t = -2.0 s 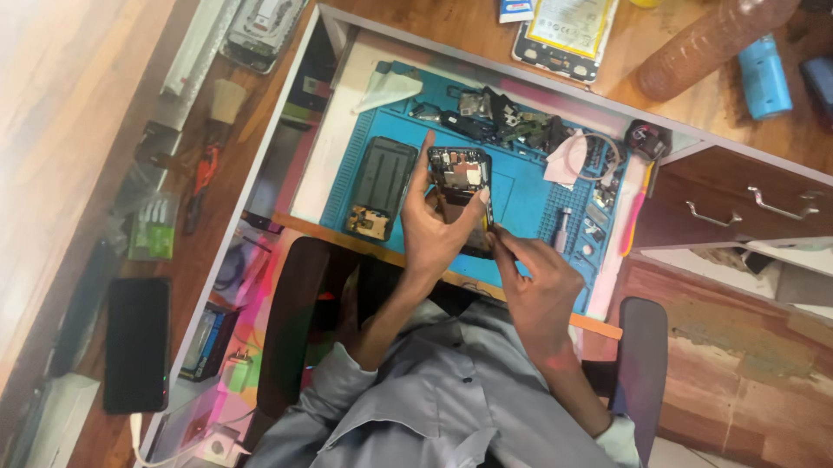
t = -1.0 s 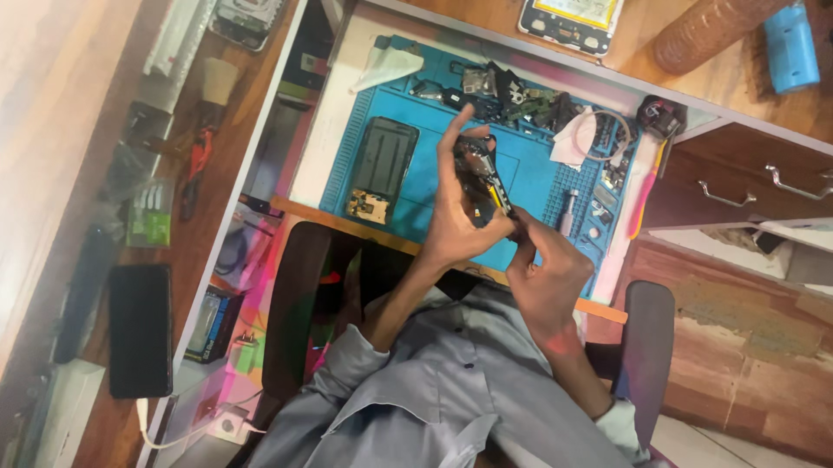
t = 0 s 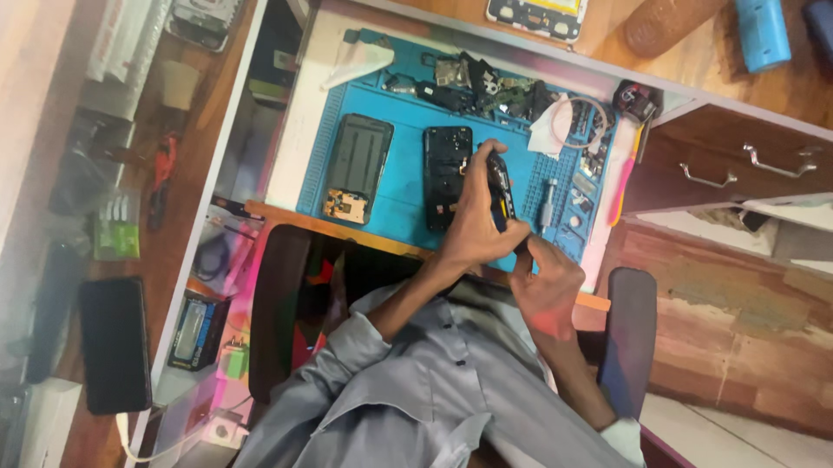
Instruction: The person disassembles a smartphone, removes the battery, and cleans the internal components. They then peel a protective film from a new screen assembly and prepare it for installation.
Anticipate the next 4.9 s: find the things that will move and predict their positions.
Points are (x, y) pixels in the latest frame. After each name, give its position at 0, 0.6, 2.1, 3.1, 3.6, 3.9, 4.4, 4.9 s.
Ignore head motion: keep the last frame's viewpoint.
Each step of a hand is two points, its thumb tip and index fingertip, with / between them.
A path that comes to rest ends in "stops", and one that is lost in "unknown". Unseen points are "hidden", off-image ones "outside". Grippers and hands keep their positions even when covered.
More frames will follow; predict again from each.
opened smartphone chassis: (501, 195) (491, 191) (484, 198) (399, 218) (411, 216) (411, 217) (395, 208) (412, 210)
yellow-edged phone battery: (502, 207) (492, 202) (486, 213) (404, 235) (413, 230) (412, 232) (400, 223) (415, 227)
folded orange banknotes: hidden hidden hidden hidden hidden hidden (569, 43) (487, 131)
left hand: (518, 220)/(494, 143) (509, 216)/(488, 140) (510, 217)/(468, 137) (429, 221)/(382, 151) (443, 230)/(399, 150) (444, 229)/(395, 150) (421, 207)/(371, 143) (423, 196)/(402, 151)
right hand: (530, 252)/(526, 241) (514, 242)/(523, 232) (504, 199)/(503, 182) outside unknown

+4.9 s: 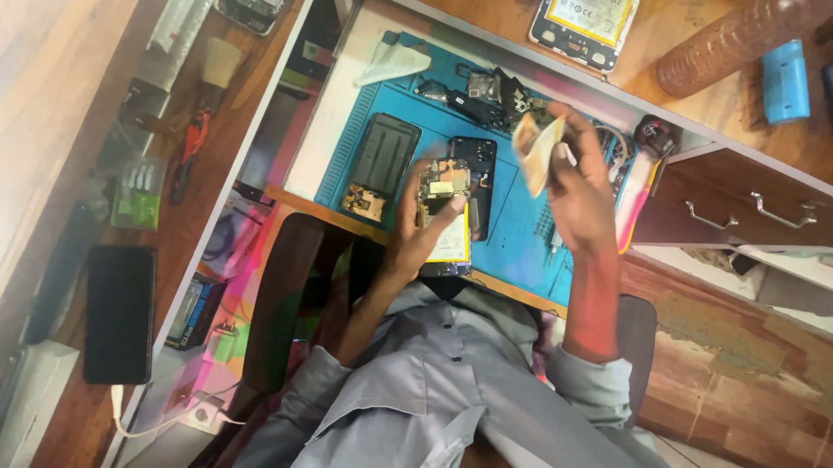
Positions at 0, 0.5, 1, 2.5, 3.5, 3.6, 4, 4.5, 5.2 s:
opened smartphone chassis: (445, 217) (456, 215) (453, 212) (445, 207) (458, 197) (460, 196) (468, 193) (427, 181) (475, 227)
yellow-edged phone battery: (446, 234) (462, 237) (463, 231) (448, 224) (464, 211) (465, 211) (473, 212) (445, 193) (479, 213)
folded orange banknotes: (538, 151) (514, 187) (505, 184) (603, 153) stops
left hand: (459, 204)/(442, 158) (479, 211)/(486, 204) (483, 208)/(471, 190) (408, 168)/(429, 130) (502, 204)/(484, 175) (503, 206)/(479, 173) (439, 157)/(474, 131) (344, 159)/(419, 116) (438, 177)/(505, 173)
right hand: (551, 148)/(553, 109) (548, 163)/(537, 136) (525, 180)/(527, 152) (561, 175)/(548, 151) (500, 200)/(489, 191) (499, 199)/(491, 191) (504, 183)/(507, 169) (575, 175)/(553, 194) (547, 173)/(564, 186)

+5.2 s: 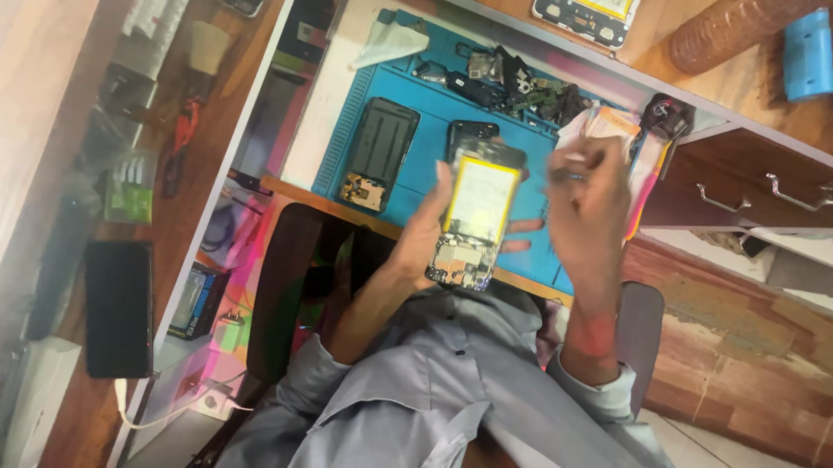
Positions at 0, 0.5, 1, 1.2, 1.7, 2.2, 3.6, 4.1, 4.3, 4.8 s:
opened smartphone chassis: (475, 216) (461, 199) (465, 198) (469, 197) (469, 192) (457, 201) (452, 189) (435, 183) (436, 184) (446, 192)
yellow-edged phone battery: (479, 202) (462, 190) (468, 193) (470, 195) (471, 193) (459, 209) (450, 192) (431, 182) (432, 184) (444, 191)
small thin metal pry blade: (562, 173) (535, 175) (507, 166) (508, 169) (502, 166) hidden hidden (468, 189) (472, 198) (476, 200)
left hand: (436, 164)/(507, 160) (413, 161)/(459, 117) (427, 170)/(465, 120) (433, 180)/(468, 127) (436, 185)/(469, 141) (503, 197)/(481, 167) (490, 175)/(460, 154) (466, 155)/(440, 138) (464, 158)/(439, 142) (498, 205)/(432, 133)
right hand: (550, 159)/(568, 173) (537, 182)/(537, 163) (509, 184)/(516, 159) (508, 183)/(519, 164) (504, 176)/(509, 156) (494, 200)/(484, 192) (497, 196)/(492, 182) (479, 206)/(484, 195) (482, 203)/(489, 183) (493, 206)/(482, 192)

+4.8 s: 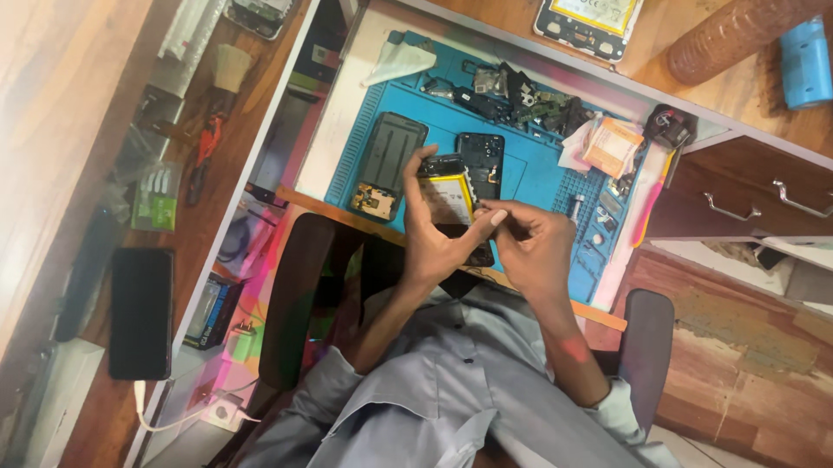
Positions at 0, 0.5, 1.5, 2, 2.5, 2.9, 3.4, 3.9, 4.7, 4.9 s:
opened smartphone chassis: (450, 202) (471, 197) (490, 214) (474, 208) (486, 194) (491, 191) (487, 185) (467, 208) stops
yellow-edged phone battery: (448, 200) (468, 188) (483, 202) (468, 205) (472, 178) (479, 180) (476, 177) (458, 194) (459, 199) (462, 200)
small thin metal pry blade: (479, 208) hidden hidden hidden (543, 216) stops
left hand: (500, 212)/(435, 145) (490, 192)/(450, 132) (500, 209)/(492, 165) (474, 185)/(453, 146) (489, 202)/(452, 129) (498, 211)/(450, 120) (493, 213)/(455, 124) (488, 215)/(455, 132) (476, 229)/(448, 139) (481, 223)/(454, 135)
right hand: (496, 214)/(485, 201) (503, 206)/(503, 194) (528, 247)/(536, 240) (516, 230)/(518, 194) (493, 232)/(496, 188) (500, 229)/(501, 187) (494, 231)/(500, 185) (477, 248)/(479, 233) (479, 255)/(479, 215) (482, 250)/(487, 210)

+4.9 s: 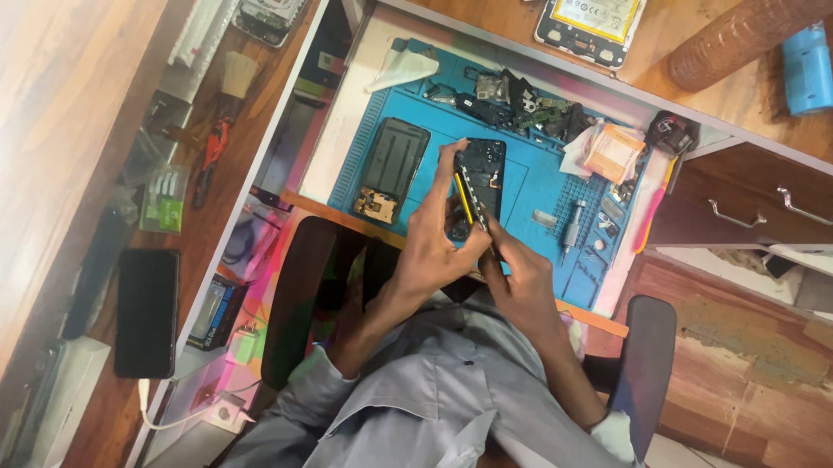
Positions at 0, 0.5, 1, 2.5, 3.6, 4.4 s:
opened smartphone chassis: (474, 208) (480, 210) (496, 213) (519, 213) (542, 222) (560, 216)
yellow-edged phone battery: (463, 199) (466, 201) (482, 206) (465, 206) (430, 216) (431, 232)
left hand: (482, 222)/(455, 135) (480, 224)/(465, 144) (489, 234)/(487, 157) (459, 224)/(466, 114) (425, 190)/(419, 190) (420, 195)/(418, 199)
right hand: (484, 249)/(489, 209) (482, 254)/(490, 212) (485, 257)/(482, 223) (518, 247)/(512, 214) (540, 236)/(531, 205) (562, 212)/(567, 192)

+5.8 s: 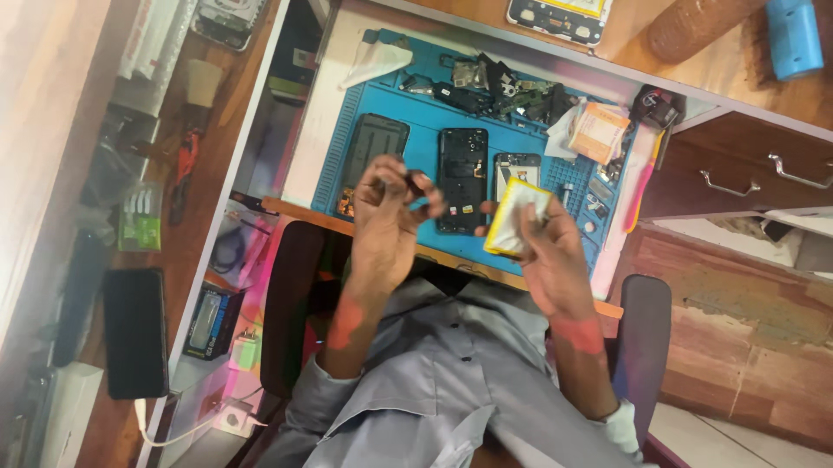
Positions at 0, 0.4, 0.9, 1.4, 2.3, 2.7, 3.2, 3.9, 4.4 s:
yellow-edged phone battery: (517, 218) (603, 233) (633, 226) (542, 216) (485, 226) (499, 205) (483, 219) (473, 234) (470, 227)
left hand: (393, 174)/(404, 174) (596, 213)/(618, 193) (616, 167)/(630, 160) (514, 218)/(508, 202) (478, 249)/(468, 272) (447, 203)/(451, 168) (464, 228)/(460, 214) (463, 238)/(456, 232) (465, 230)/(457, 231)
right hand: (528, 208)/(513, 190) (617, 223)/(607, 205) (646, 227)/(643, 219) (543, 212)/(537, 211) (548, 222)/(486, 200) (500, 220)/(491, 203) (478, 234)/(482, 227) (480, 235)/(480, 232) (480, 223)/(480, 213)

